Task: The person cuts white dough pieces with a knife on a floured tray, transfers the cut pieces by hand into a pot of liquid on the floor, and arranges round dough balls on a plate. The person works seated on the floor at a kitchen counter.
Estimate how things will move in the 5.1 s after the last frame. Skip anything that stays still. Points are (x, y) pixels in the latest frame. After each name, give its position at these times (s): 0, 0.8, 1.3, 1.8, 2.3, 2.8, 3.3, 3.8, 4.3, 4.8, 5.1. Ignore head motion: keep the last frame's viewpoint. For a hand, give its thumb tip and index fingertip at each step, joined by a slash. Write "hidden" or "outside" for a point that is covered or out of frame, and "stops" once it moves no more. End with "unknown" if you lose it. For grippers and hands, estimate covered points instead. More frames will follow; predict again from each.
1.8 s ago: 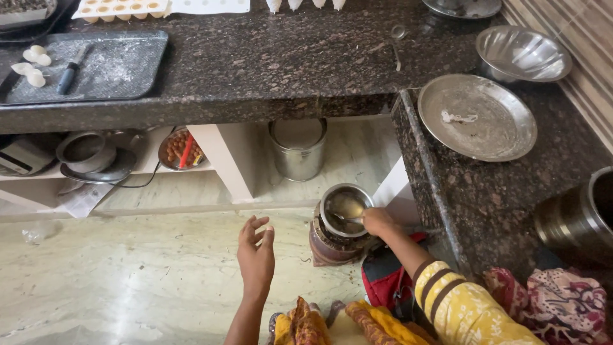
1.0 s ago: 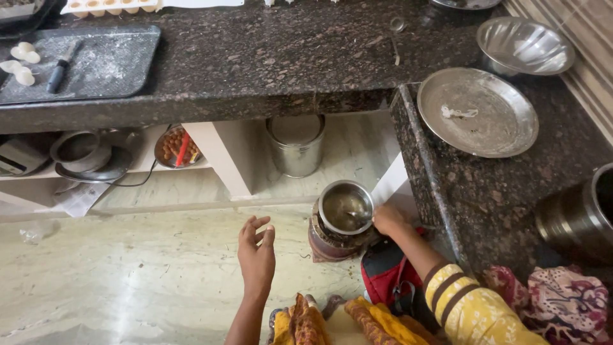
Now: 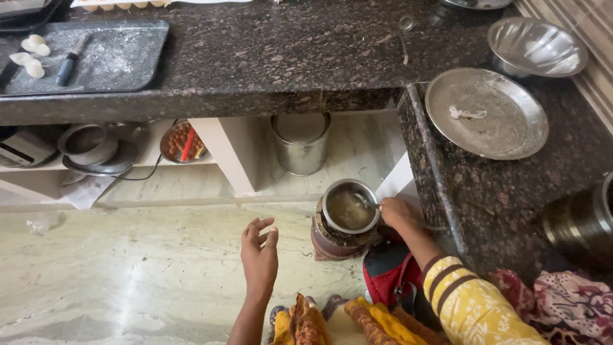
long steel ladle: (370, 204) (355, 212) (366, 203) (370, 204) (368, 206) (363, 209) (362, 208) (354, 207) (352, 215) (365, 199) (372, 194)
left hand: (274, 230)/(271, 221) (275, 230)/(273, 221) (276, 231)/(274, 223) (278, 233)/(277, 223) (280, 232)/(277, 223) (280, 233)/(277, 224) (279, 233)/(277, 224) (276, 234)/(273, 225) (276, 234)/(273, 225) (282, 229)/(280, 220) (289, 225)/(287, 216)
right hand: (381, 207)/(382, 208) (365, 214)/(366, 215) (382, 208)/(380, 207) (386, 210)/(385, 209) (383, 212)/(382, 213) (378, 216)/(377, 217) (374, 212)/(373, 214) (366, 212)/(366, 213) (363, 219)/(362, 220) (384, 214)/(383, 210) (395, 212)/(393, 206)

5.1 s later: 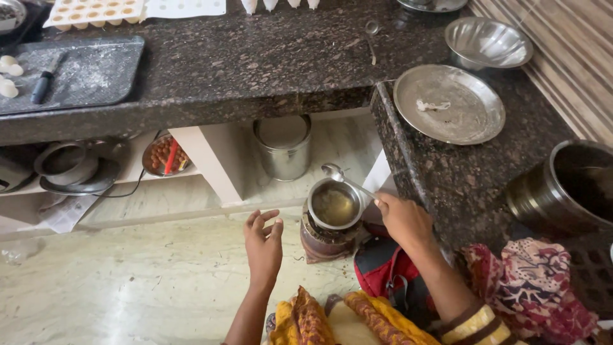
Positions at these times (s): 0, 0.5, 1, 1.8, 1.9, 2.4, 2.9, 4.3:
long steel ladle: (356, 186) (367, 175) (375, 170) (378, 167) (378, 166) (378, 162) (376, 158) (456, 140)
left hand: (279, 220)/(277, 213) (287, 217)/(285, 210) (287, 215)/(286, 208) (288, 213)/(287, 205) (289, 213)/(286, 205) (291, 212)/(287, 203) stops
right hand: (379, 201)/(377, 196) (396, 199)/(392, 191) (406, 196)/(402, 187) (412, 198)/(410, 185) (412, 197)/(410, 185) (412, 195)/(410, 183) (411, 195)/(408, 180) (476, 181)/(467, 171)

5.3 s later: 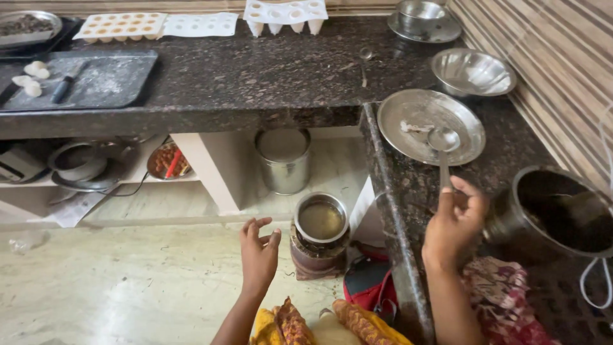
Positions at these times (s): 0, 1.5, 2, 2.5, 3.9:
blue-handled knife: (68, 81) (68, 81) (68, 81) (68, 81) (85, 91)
left hand: (277, 231)/(268, 220) (24, 254)/(43, 252) (8, 177)/(18, 178) outside/(5, 119) outside
right hand: (445, 191)/(455, 181) (48, 146)/(49, 146) (22, 83)/(21, 79) (25, 56)/(27, 51) (74, 81)/(90, 74)

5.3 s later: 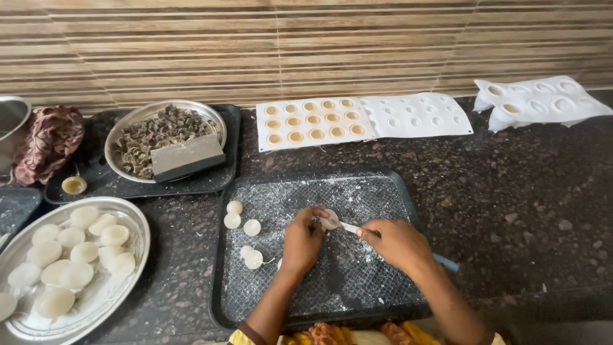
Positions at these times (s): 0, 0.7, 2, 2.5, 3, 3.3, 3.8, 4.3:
blue-handled knife: (393, 241) (391, 214) (355, 203) (387, 240) (394, 234) (398, 234) (379, 212) (342, 195)
small round white piece: (329, 219) (331, 220) hidden (325, 232) (328, 223) (331, 226) stops
left hand: (320, 227)/(323, 213) (330, 229)/(327, 211) (320, 224)/(318, 221) (317, 227)/(320, 222) (323, 220)/(320, 214) (337, 237)/(327, 216) stops
right hand: (361, 233)/(364, 241) (360, 216)/(370, 223) (333, 228)/(345, 220) (347, 237)/(359, 245) (360, 223)/(363, 229) (360, 228)/(365, 235) (352, 213)/(358, 218) (336, 213)/(338, 207)

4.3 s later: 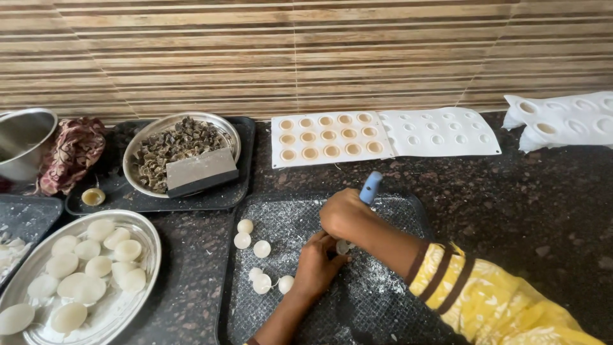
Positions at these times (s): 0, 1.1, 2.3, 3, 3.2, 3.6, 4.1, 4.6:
blue-handled knife: (357, 211) (412, 222) (415, 249) (380, 214) (367, 215) (361, 202) (386, 198) (406, 240)
small round white piece: (343, 247) (342, 244) (353, 233) hidden hidden hidden (348, 239) (341, 234)
left hand: (349, 260)/(344, 241) (340, 248)/(341, 232) (352, 240)/(352, 230) (346, 237)/(347, 227) (341, 239)/(343, 231) (341, 236)/(341, 228) (339, 239)/(350, 240) (341, 235)/(341, 224)
right hand: (351, 230)/(353, 224) (382, 237)/(389, 239) (381, 241)/(381, 242) (357, 231)/(362, 227) (349, 231)/(355, 229) (344, 227)/(348, 218) (365, 227)/(367, 228) (367, 240)/(371, 244)

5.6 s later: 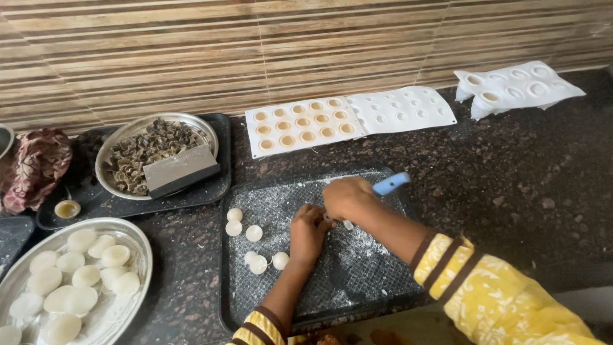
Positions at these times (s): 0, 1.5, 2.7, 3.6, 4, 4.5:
blue-handled knife: (366, 196) (380, 223) (399, 247) (388, 240) (386, 220) (359, 191)
small round white piece: (329, 218) (325, 213) (338, 202) (338, 202) (338, 202) hidden
small round white piece: (254, 233) (254, 233) (254, 233) (323, 220) stops
left hand: (332, 223)/(326, 209) (327, 225)/(318, 211) (302, 211)/(308, 202) (328, 230)/(326, 213) (328, 228)/(328, 208) (324, 226)/(326, 215)
right hand: (340, 214)/(347, 213) (355, 214)/(351, 221) (360, 230)/(362, 229) (351, 221)/(354, 226) (342, 220)/(351, 228) (341, 213)/(343, 213)

